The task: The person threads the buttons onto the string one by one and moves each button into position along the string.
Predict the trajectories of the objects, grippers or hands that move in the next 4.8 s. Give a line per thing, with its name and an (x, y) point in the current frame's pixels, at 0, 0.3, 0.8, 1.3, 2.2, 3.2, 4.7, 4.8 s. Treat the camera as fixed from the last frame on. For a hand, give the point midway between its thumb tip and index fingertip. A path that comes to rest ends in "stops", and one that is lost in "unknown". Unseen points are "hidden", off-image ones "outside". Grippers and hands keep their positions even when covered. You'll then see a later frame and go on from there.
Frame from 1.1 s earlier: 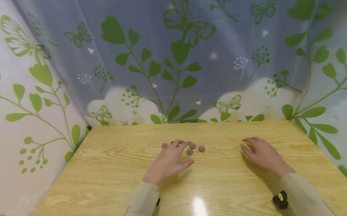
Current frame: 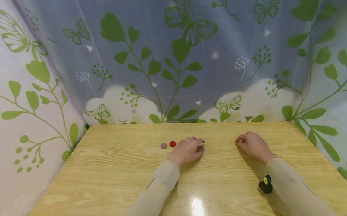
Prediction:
thin yellow string: (282, 157) (282, 157) (281, 156) (233, 145) (228, 148) (225, 149) (209, 154) (210, 154)
right hand: (232, 141) (232, 142) (232, 143) (230, 143) (223, 146) (214, 149) (209, 153) (208, 152)

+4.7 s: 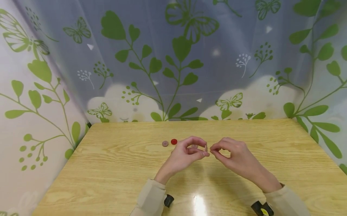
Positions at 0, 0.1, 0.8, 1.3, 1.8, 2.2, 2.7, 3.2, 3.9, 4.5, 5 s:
mauve round button: (206, 149) (206, 149) (208, 150) (208, 150) (207, 150) (207, 151) (208, 151) (208, 151) (209, 153) (213, 152) (215, 151)
left hand: (204, 147) (204, 147) (205, 148) (205, 149) (204, 148) (204, 148) (204, 149) (202, 149) (199, 149) (197, 149) (196, 147)

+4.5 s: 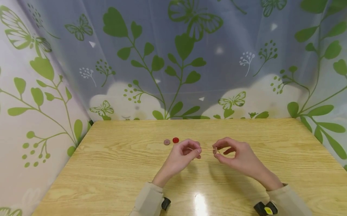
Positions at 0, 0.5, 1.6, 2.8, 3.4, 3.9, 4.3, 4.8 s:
mauve round button: (215, 151) (217, 151) (223, 151) (227, 150) (228, 152) (228, 154) stops
left hand: (200, 148) (198, 147) (197, 146) (195, 145) (193, 146) (193, 145) stops
right hand: (212, 149) (215, 148) (221, 148) (224, 148) (225, 150) (225, 152) stops

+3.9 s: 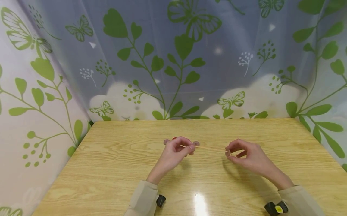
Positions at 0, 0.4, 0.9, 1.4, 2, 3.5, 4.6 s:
thin yellow string: (216, 149) (216, 150) (216, 151) (216, 153) (216, 154) (215, 156) (212, 154)
mauve round button: (228, 154) (228, 154) (229, 155) (229, 157) (230, 160) (229, 164) hidden
right hand: (224, 151) (224, 152) (225, 153) (226, 154) (226, 159) (231, 153) (214, 153)

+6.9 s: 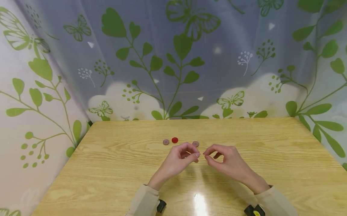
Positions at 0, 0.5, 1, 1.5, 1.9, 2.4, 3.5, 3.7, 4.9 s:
thin yellow string: (203, 154) (204, 152) (206, 150) (207, 150) (209, 149) (211, 149) (214, 148) stops
mauve round button: (191, 148) (191, 148) (191, 148) (191, 148) (191, 148) (191, 148) (190, 148) (190, 148) (191, 141)
left hand: (197, 152) (193, 151) (190, 148) (190, 146) (191, 147) (191, 145) (190, 146) (189, 146) (191, 138)
right hand: (204, 154) (205, 153) (206, 151) (207, 150) (210, 150) (211, 149) (213, 148) stops

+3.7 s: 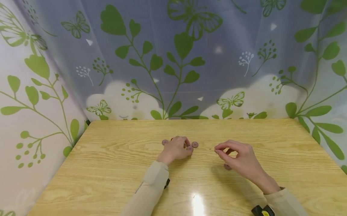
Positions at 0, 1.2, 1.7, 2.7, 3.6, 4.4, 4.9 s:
mauve round button: (189, 148) (190, 142) (190, 140) (190, 141) (194, 142) (198, 145) (201, 147)
left hand: (189, 146) (191, 139) (190, 137) (191, 139) (195, 141) (198, 145) (201, 146)

